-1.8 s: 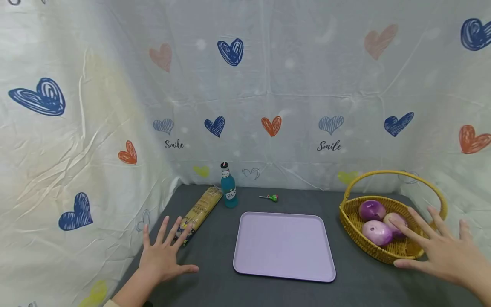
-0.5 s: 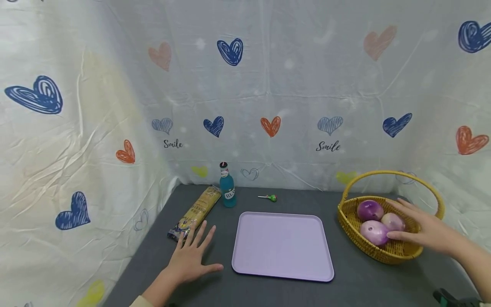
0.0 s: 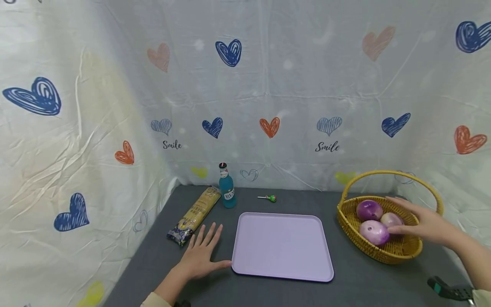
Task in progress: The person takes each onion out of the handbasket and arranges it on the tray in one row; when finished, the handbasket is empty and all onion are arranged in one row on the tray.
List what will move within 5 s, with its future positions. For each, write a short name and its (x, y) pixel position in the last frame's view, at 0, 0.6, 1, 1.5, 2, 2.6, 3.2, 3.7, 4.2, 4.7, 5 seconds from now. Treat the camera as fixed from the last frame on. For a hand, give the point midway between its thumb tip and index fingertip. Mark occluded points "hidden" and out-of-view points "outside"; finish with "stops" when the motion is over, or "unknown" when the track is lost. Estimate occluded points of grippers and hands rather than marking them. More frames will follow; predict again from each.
small purple and white onion: (392, 224) (392, 224) (392, 224) (392, 224) (392, 224) (393, 225) (392, 222) (390, 216) (385, 213) (379, 208) (376, 208)
right hand: (388, 212) (390, 213) (388, 215) (381, 212) (379, 211) (383, 220) (385, 220) (382, 215) (379, 211) (372, 207) (370, 205)

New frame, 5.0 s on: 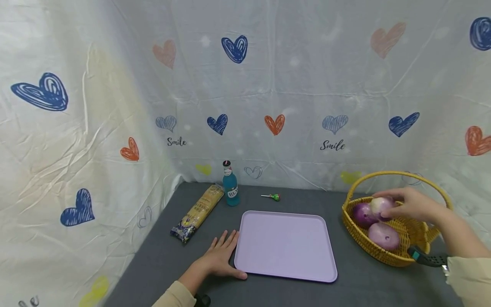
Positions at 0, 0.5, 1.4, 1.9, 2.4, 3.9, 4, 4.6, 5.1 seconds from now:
small purple and white onion: (382, 209) (377, 211) (368, 215) (361, 218) (356, 217) (321, 225) (319, 224) (303, 226) (291, 227)
right hand: (376, 206) (372, 209) (363, 213) (356, 215) (349, 216) (316, 223) (313, 223) (299, 226) (285, 227)

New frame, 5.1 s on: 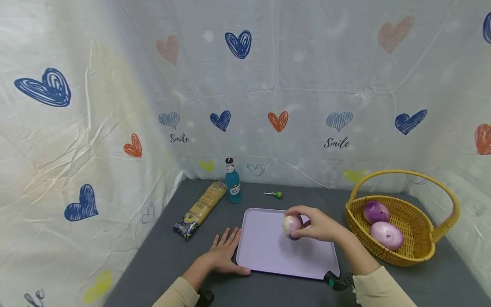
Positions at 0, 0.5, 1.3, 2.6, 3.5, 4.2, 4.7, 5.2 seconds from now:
small purple and white onion: (293, 225) (281, 226) (268, 229) (254, 227) (256, 228) (254, 226) (256, 227) (257, 229)
right hand: (287, 225) (276, 227) (261, 228) (247, 227) (249, 228) (249, 227) (251, 227) (257, 220)

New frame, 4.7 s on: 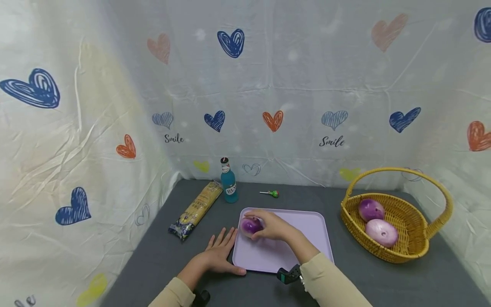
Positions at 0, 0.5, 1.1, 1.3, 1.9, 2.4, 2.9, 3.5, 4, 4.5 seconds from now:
right hand: (247, 227) (253, 220) (265, 213) (270, 212) (284, 210) (295, 208) (307, 207) (325, 208) (345, 206) (364, 208)

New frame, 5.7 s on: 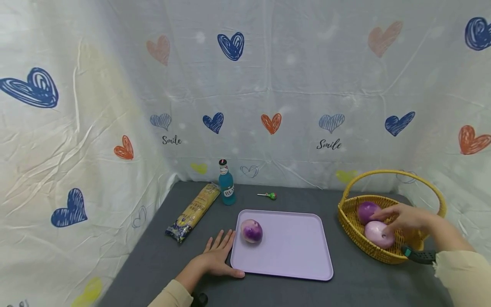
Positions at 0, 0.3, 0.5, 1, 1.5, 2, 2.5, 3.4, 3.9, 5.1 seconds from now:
large pale purple onion: (379, 235) (377, 234) (378, 234) (377, 228) (373, 223) (365, 218) (361, 218) (352, 220) (342, 219) (320, 221)
right hand: (376, 225) (375, 229) (375, 229) (375, 222) (370, 218) (363, 211) (358, 211) (348, 215) (339, 215) (316, 217)

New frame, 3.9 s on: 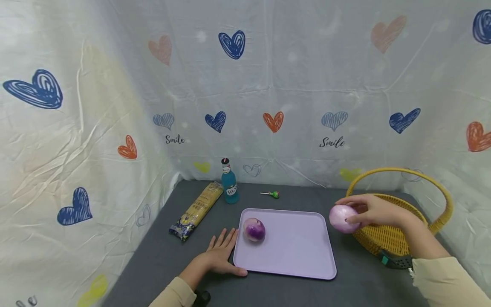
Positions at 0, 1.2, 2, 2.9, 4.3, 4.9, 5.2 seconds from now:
large pale purple onion: (344, 218) (322, 220) (306, 218) (290, 221) (285, 230) stops
right hand: (342, 214) (318, 215) (302, 215) (286, 218) (280, 225) (283, 220) (288, 215)

